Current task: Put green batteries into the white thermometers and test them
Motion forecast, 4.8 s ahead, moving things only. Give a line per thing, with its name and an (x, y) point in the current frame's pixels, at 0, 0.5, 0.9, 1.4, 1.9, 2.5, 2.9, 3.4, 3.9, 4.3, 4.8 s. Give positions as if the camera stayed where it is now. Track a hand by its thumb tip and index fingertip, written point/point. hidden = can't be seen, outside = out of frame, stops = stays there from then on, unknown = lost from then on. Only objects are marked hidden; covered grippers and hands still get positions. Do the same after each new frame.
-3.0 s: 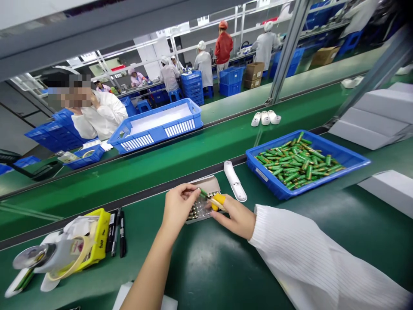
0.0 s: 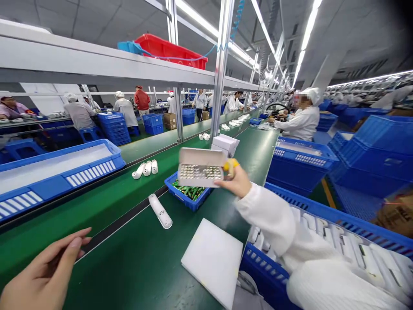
cardboard battery box: (201, 169) (253, 171) (248, 170) (248, 170) (248, 170) (248, 170) (248, 170) (248, 170) hidden hidden hidden
pair of green batteries: hidden hidden hidden hidden hidden hidden hidden hidden (128, 189) (47, 284) (46, 283)
white thermometer: (138, 171) (138, 171) (138, 171) (138, 171) (104, 152) (120, 194) (133, 210) (96, 216) hidden hidden hidden
white thermometer: (147, 169) (147, 169) (147, 169) (147, 169) (112, 157) (131, 200) (147, 213) (147, 218) stops
white thermometer: (154, 167) (154, 167) (154, 167) (154, 167) (125, 172) (147, 208) (161, 213) stops
white thermometer: (160, 211) (160, 211) (160, 211) (160, 211) (160, 211) (156, 204) (166, 204) stops
right hand: (211, 182)/(218, 165) (257, 173)/(261, 175) (238, 185)/(242, 191) (195, 178)/(192, 177) (120, 191)/(120, 188) (156, 227)/(158, 226) (180, 184)/(180, 179) (177, 180)/(180, 178) (113, 185)/(115, 187) (32, 289)/(33, 296) (33, 300)/(54, 285)

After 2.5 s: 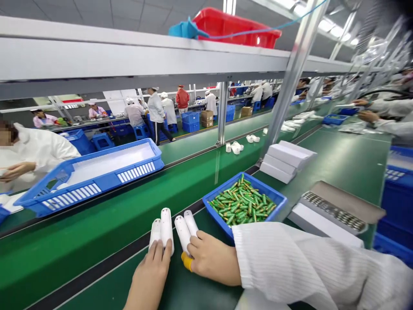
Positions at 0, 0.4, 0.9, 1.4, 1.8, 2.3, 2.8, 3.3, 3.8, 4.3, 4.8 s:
pair of green batteries: hidden hidden hidden (164, 244) outside outside outside hidden hidden hidden hidden
white thermometer: (155, 234) (168, 280) hidden hidden hidden hidden hidden hidden hidden hidden outside
white thermometer: (166, 230) (182, 245) stops
white thermometer: (183, 233) (196, 238) stops
white thermometer: (192, 225) (202, 226) stops
left hand: (157, 258)/(170, 243) (185, 266)/(190, 249) (141, 273)/(141, 245) outside/(14, 269) outside outside outside outside outside/(22, 273) (63, 275)/(91, 247) (77, 256)/(81, 250)
right hand: (190, 264)/(193, 262) (223, 208)/(222, 200) (219, 199)/(222, 197) (145, 238)/(149, 231) outside outside outside outside outside/(65, 303) (82, 278)/(96, 276) (103, 265)/(121, 263)

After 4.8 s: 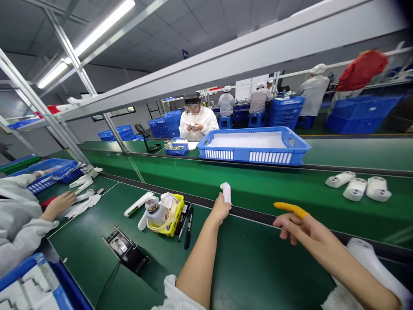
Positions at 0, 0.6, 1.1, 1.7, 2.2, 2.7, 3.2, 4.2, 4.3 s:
white thermometer: (226, 193) (227, 176) (204, 168) stops
three white thermometers: (358, 186) (358, 186) (321, 176) (309, 173) (297, 172) (280, 175) (293, 244) (315, 269) (315, 269)
pair of white thermometers: (410, 179) (410, 179) (410, 179) (410, 179) (410, 179) (410, 179) (410, 179) (318, 174) (316, 174)
left hand: (232, 193)/(230, 191) (230, 195)/(225, 186) (238, 197)/(232, 190) (238, 197)/(233, 190) (240, 197)/(239, 191) (244, 202)/(246, 198) (274, 238)/(275, 233) (276, 239)/(276, 225) (273, 234)/(273, 222)
right hand: (282, 216)/(281, 224) (272, 205)/(272, 198) (308, 187)/(313, 176) (296, 183)/(298, 176) (288, 181)/(288, 174) (278, 183)/(280, 176) (292, 275)/(282, 258) (302, 185)/(301, 178) (301, 184)/(300, 178)

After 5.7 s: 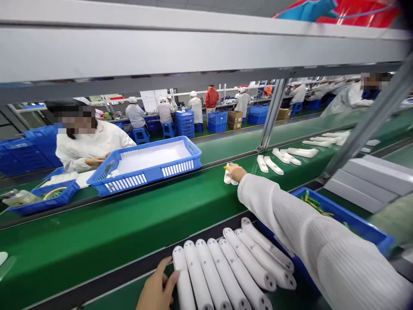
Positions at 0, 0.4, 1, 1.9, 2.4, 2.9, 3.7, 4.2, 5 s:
white thermometer: (227, 176) (221, 176) (173, 209) (114, 230) (106, 227) (105, 268) (153, 295) (156, 300) (156, 300)
white thermometer: (234, 179) (228, 180) (190, 218) outside (168, 305) (172, 299) stops
pair of white thermometers: (269, 164) (269, 164) (269, 164) (269, 164) (269, 164) (269, 164) (212, 194) (164, 218) outside
left hand: (172, 268)/(171, 259) (171, 265)/(171, 260) (151, 260)/(154, 253) (134, 268)/(139, 268) (155, 275)/(154, 283) (116, 256)/(93, 257) (147, 297)/(148, 265) (112, 274)/(122, 271) (115, 307)/(118, 289)
right hand: (224, 176)/(224, 171) (223, 170)/(224, 168) (183, 189)/(178, 190) (149, 274)/(150, 269) (122, 230)/(125, 222) (118, 283)/(134, 273) unknown

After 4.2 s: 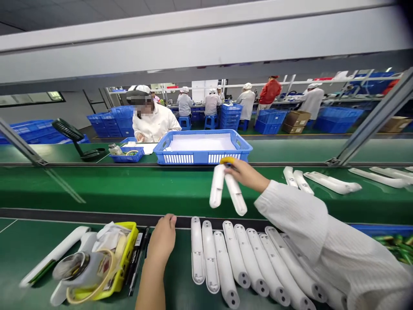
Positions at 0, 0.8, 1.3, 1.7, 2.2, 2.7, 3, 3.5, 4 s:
pair of white thermometers: (226, 190) (179, 250) stops
pair of white thermometers: (297, 179) (297, 179) (273, 180) (258, 177) (157, 232) (156, 257) stops
pair of white thermometers: (333, 183) (333, 183) (333, 183) (333, 183) (333, 183) (333, 183) (278, 182) (263, 180) (264, 198)
left hand: (174, 216)/(177, 219) (173, 238)/(172, 229) (172, 229)/(168, 231) (169, 222)/(169, 224) (126, 210)/(123, 201) (138, 207)/(133, 199) (153, 206)/(148, 197) (156, 206)/(153, 198) (157, 205)/(156, 198)
right hand: (225, 171)/(219, 164) (214, 186)/(215, 183) (265, 171)/(267, 168) (256, 164)/(255, 163) (161, 205)/(153, 202) (172, 210)/(171, 202) (256, 178)/(259, 173) (269, 186)/(272, 182) (274, 212)/(275, 198)

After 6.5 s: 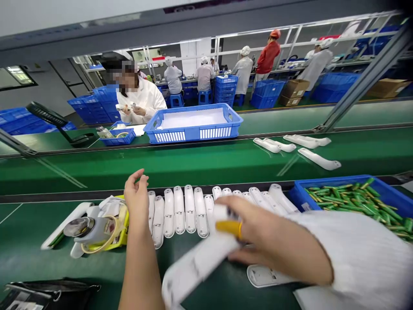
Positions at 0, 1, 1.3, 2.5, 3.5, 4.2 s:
pair of white thermometers: (197, 263) (219, 260) stops
white thermometer: (319, 158) (319, 158) (286, 155) (171, 266) stops
pair of white thermometers: (274, 145) (274, 145) (274, 145) (227, 146) (168, 230) (174, 238)
pair of white thermometers: (307, 140) (307, 140) (307, 140) (307, 140) (307, 140) (231, 145)
left hand: (145, 174)/(144, 170) (146, 178)/(143, 171) (146, 176)/(145, 171) (154, 172)/(156, 168) (147, 172)/(149, 169) (155, 172)/(158, 171)
right hand: (225, 252)/(217, 229) (234, 236)/(231, 220) (283, 161)/(288, 157) (221, 153)/(223, 150) (184, 252)/(186, 233) (232, 146)/(235, 142)

